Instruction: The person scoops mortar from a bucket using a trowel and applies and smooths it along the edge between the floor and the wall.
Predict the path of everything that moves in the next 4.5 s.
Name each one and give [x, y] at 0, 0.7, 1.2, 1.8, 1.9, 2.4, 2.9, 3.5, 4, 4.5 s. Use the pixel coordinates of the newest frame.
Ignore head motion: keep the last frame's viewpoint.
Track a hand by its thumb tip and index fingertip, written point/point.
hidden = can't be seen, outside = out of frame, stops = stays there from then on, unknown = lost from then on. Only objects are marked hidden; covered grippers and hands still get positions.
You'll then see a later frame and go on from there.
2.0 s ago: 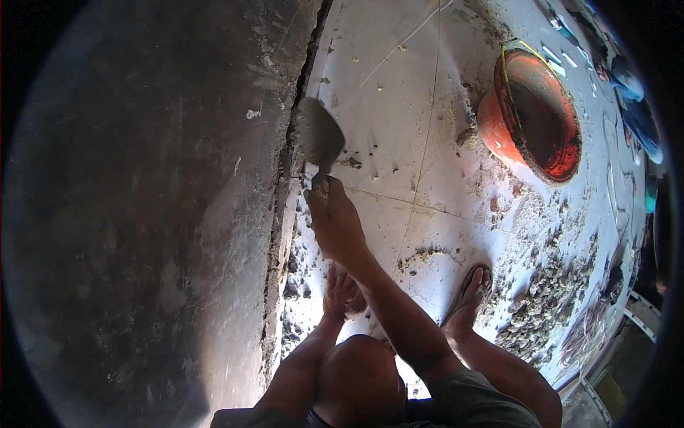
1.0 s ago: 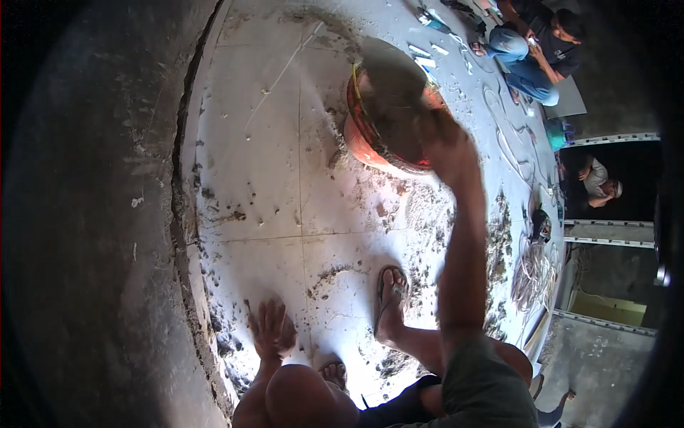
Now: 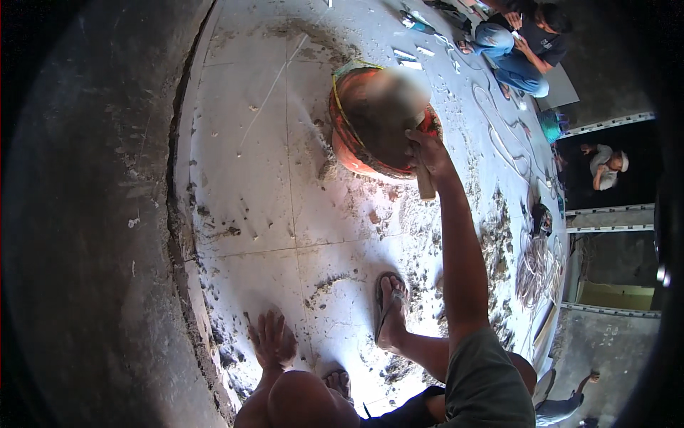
wooden-handled trowel: [409, 123] [392, 172] [223, 245] [190, 246] [188, 239] [256, 185] [208, 227] [192, 229] [297, 181] [236, 200]
right hand: [409, 133]/[404, 138] [382, 190]/[368, 177] [212, 269]/[211, 266] [200, 247]/[190, 257] [195, 244]/[186, 253] [254, 206]/[227, 198] [195, 250]/[195, 246] [200, 240]/[190, 244] [273, 201]/[262, 183] [233, 226]/[228, 222]

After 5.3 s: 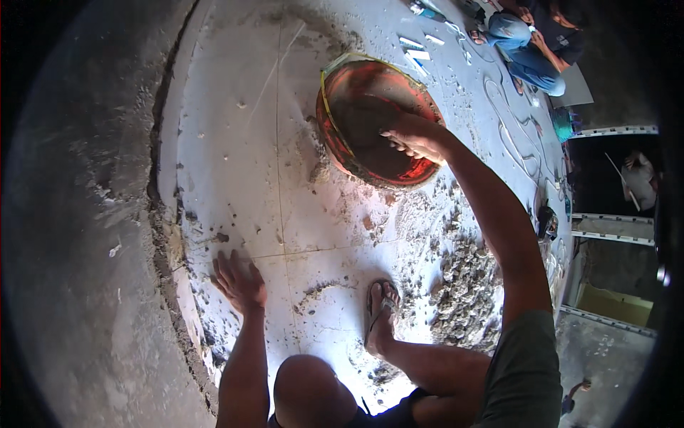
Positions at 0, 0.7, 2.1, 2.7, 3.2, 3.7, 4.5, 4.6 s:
wooden-handled trowel: [385, 118] [374, 149] [355, 143] [207, 193] [169, 203] [223, 121] [192, 189] [191, 178]
left hand: [251, 265]/[232, 251] [248, 276]/[224, 256] [256, 273]/[231, 254] [263, 277]/[234, 261] [264, 277]/[236, 261] [256, 272]/[234, 255] stops
right hand: [386, 131]/[387, 144] [370, 158]/[372, 168] [353, 160]/[347, 143] [204, 207]/[199, 208] [181, 204]/[169, 214] [233, 134]/[215, 128] [190, 195]/[191, 203] [190, 183]/[189, 192]

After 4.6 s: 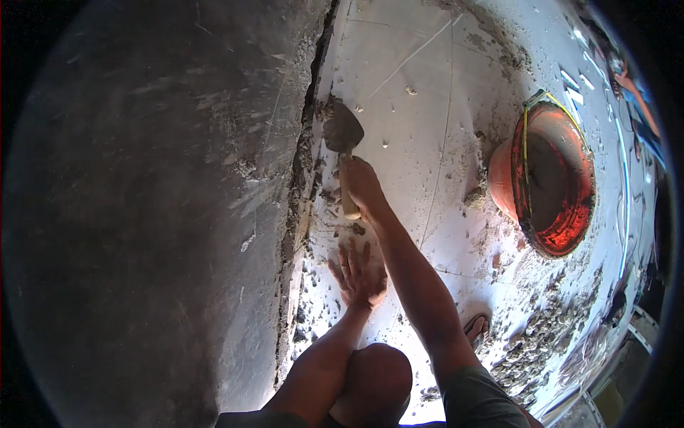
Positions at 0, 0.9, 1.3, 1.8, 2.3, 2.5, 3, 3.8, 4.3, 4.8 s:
wooden-handled trowel: [345, 151] [455, 145] [369, 172] [579, 202] [555, 196] [566, 197] [567, 212] [530, 236] [569, 226] [377, 166]
right hand: [345, 156]/[339, 164] [469, 173]/[440, 151] [352, 214]/[354, 201] [579, 211]/[584, 216] [557, 210]/[560, 212] [568, 212]/[571, 215] [569, 219]/[560, 234] [539, 247]/[513, 242] [562, 240]/[550, 210] [352, 189]/[352, 178]

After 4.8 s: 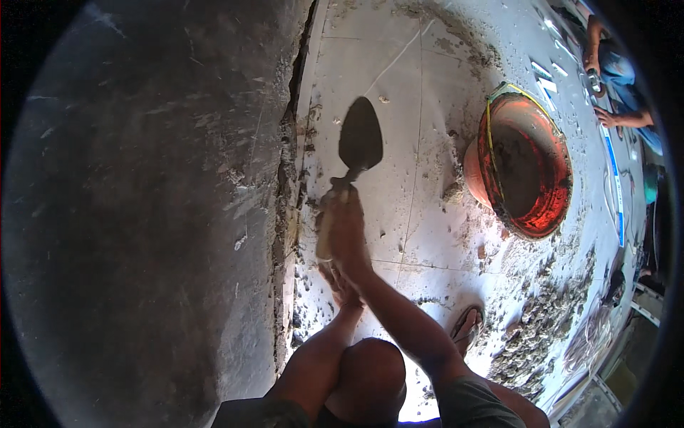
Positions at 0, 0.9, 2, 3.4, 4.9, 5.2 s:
wooden-handled trowel: [354, 171] [318, 169] [342, 199] [297, 165] [289, 202] [305, 174]
left hand: [373, 273]/[349, 250] [371, 271]/[352, 251] [375, 270]/[351, 245] [371, 273]/[352, 249] [373, 280]/[353, 264] [378, 274]/[361, 254]
right hand: [332, 194]/[332, 184] [321, 180]/[308, 186] [331, 223]/[327, 219] [320, 162]/[302, 180] [313, 200]/[295, 218] [325, 175]/[310, 190]

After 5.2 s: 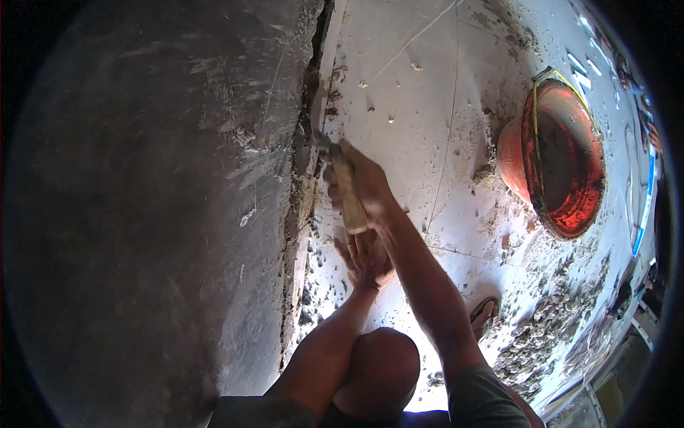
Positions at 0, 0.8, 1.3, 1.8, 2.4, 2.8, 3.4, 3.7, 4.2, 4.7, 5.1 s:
wooden-handled trowel: [323, 140] [598, 173] [559, 172] [592, 205] [474, 294] [333, 243] [319, 216] [314, 231] [318, 246] [315, 244] [295, 243]
left hand: [393, 254]/[376, 230] [380, 247]/[362, 221] [391, 248]/[363, 219] [381, 240]/[364, 216] [379, 257]/[364, 231] [350, 305]/[340, 282] [362, 305]/[359, 279] [365, 305]/[361, 279] [363, 304]/[355, 278] [358, 301]/[352, 277] [357, 306]/[352, 280]
right hand: [345, 142]/[327, 159] [601, 201]/[594, 197] [559, 173]/[556, 187] [591, 211]/[582, 222] [472, 303]/[452, 294] [306, 266]/[319, 253] [345, 222]/[324, 229] [324, 235]/[318, 238] [336, 250]/[321, 257] [337, 250]/[320, 259] [314, 249]/[303, 255]

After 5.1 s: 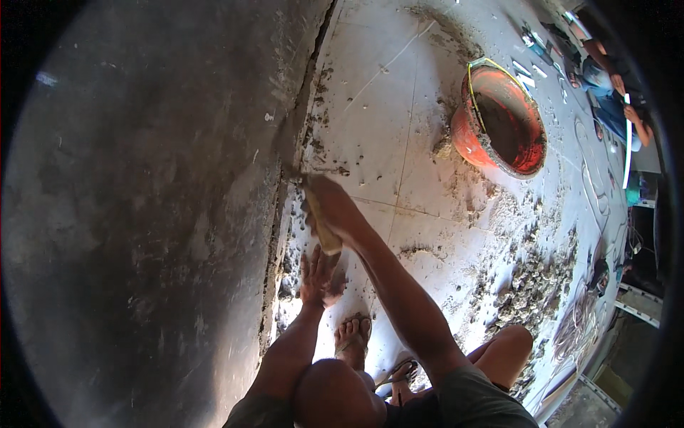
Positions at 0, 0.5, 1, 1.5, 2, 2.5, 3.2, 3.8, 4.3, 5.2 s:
wooden-handled trowel: [296, 174] [300, 168] [423, 276] [533, 249] [580, 132] [613, 241] [511, 130] [521, 131] [513, 147] [503, 152]
left hand: [342, 281]/[337, 252] [350, 279]/[342, 251] [341, 276]/[336, 250] [350, 264]/[350, 238] [363, 238]/[368, 211] [345, 249]/[348, 224] [388, 172]/[391, 151] [370, 199]/[375, 177] [380, 150]/[380, 130] [371, 175]/[372, 154]
right hand: [313, 176]/[301, 190] [319, 174]/[306, 186] [417, 296]/[417, 295] [520, 273]/[524, 256] [585, 172]/[580, 147] [608, 261]/[612, 268] [516, 145]/[518, 149] [528, 146]/[526, 142] [520, 147]/[525, 158] [512, 154]/[516, 166]

